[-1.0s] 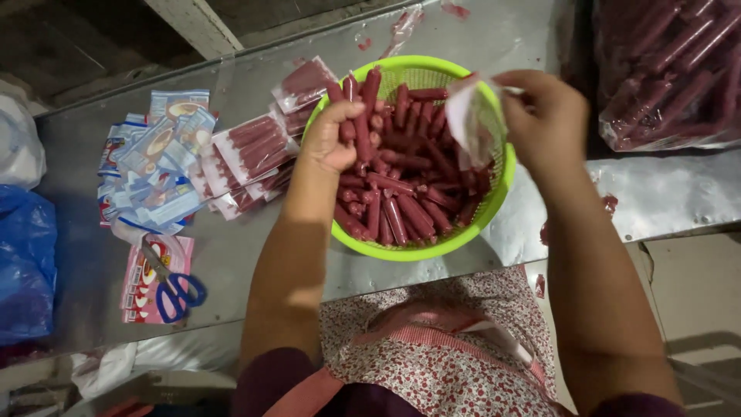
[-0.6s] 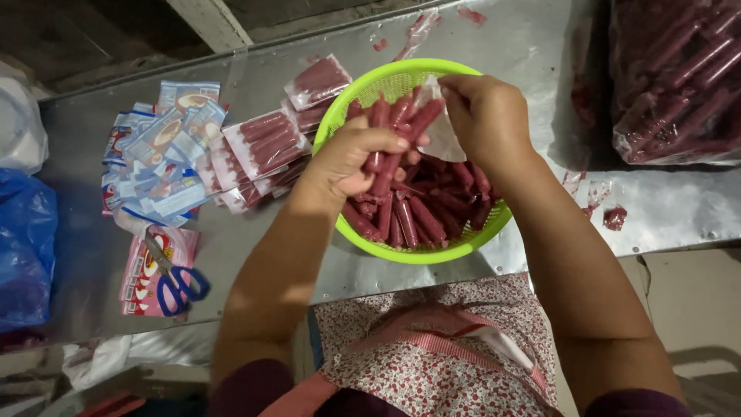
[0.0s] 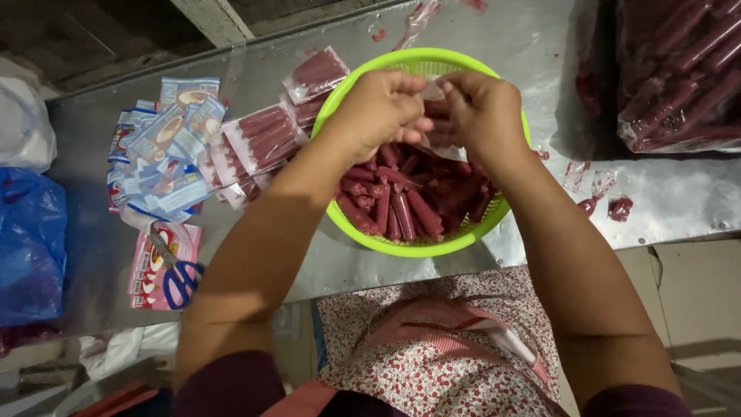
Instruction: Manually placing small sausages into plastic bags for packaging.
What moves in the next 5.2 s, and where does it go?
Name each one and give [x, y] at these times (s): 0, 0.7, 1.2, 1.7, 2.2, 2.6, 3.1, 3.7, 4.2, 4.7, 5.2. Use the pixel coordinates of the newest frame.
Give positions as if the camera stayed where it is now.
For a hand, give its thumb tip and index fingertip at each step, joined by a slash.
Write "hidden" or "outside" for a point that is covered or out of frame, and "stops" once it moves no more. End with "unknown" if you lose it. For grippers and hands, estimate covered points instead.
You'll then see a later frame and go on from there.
clear-backed plastic sausage bag: [442, 118] [488, 110] [458, 129] [445, 129] [412, 114] [384, 108] [398, 118] [347, 104] [283, 118] [269, 136] [269, 136]
handful of red sausages: [433, 117] [490, 115] [469, 118] [445, 122] [416, 126] [385, 124] [403, 139] [358, 122] [292, 122] [278, 143] [278, 143]
small bunch of red sausages: hidden hidden [438, 109] [427, 100] [413, 89] [389, 82] [406, 92] [356, 82] [282, 103] [266, 121] [266, 121]
left hand: [420, 108]/[425, 86] [403, 127]/[414, 104] [449, 128]/[445, 82] [425, 131]/[432, 121] [401, 86]/[409, 55] [367, 87]/[380, 46] [365, 75]/[360, 57] [332, 79]/[344, 86] [260, 121]/[238, 107] [148, 253]/[146, 266] [151, 266]/[142, 272]
right hand: [446, 88]/[434, 87] [519, 52]/[508, 53] [461, 81]/[453, 75] [439, 87]/[427, 98] [439, 127]/[409, 90] [413, 118]/[381, 86] [423, 106]/[389, 97] [444, 90]/[405, 103] [427, 112]/[418, 110] [414, 119]/[406, 117] [420, 120]/[414, 119]

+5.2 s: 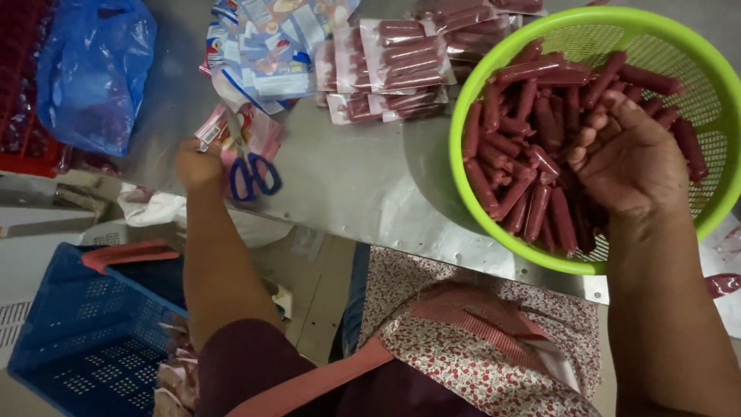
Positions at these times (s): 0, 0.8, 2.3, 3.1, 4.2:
pink printed plastic bag: [236, 139] [219, 120] outside outside outside
left hand: [216, 141]/[206, 143] [177, 112]/[177, 110] outside [647, 114]/[619, 62] [594, 135]/[618, 122]
right hand: [613, 104]/[609, 100] [608, 106]/[609, 95] outside outside outside

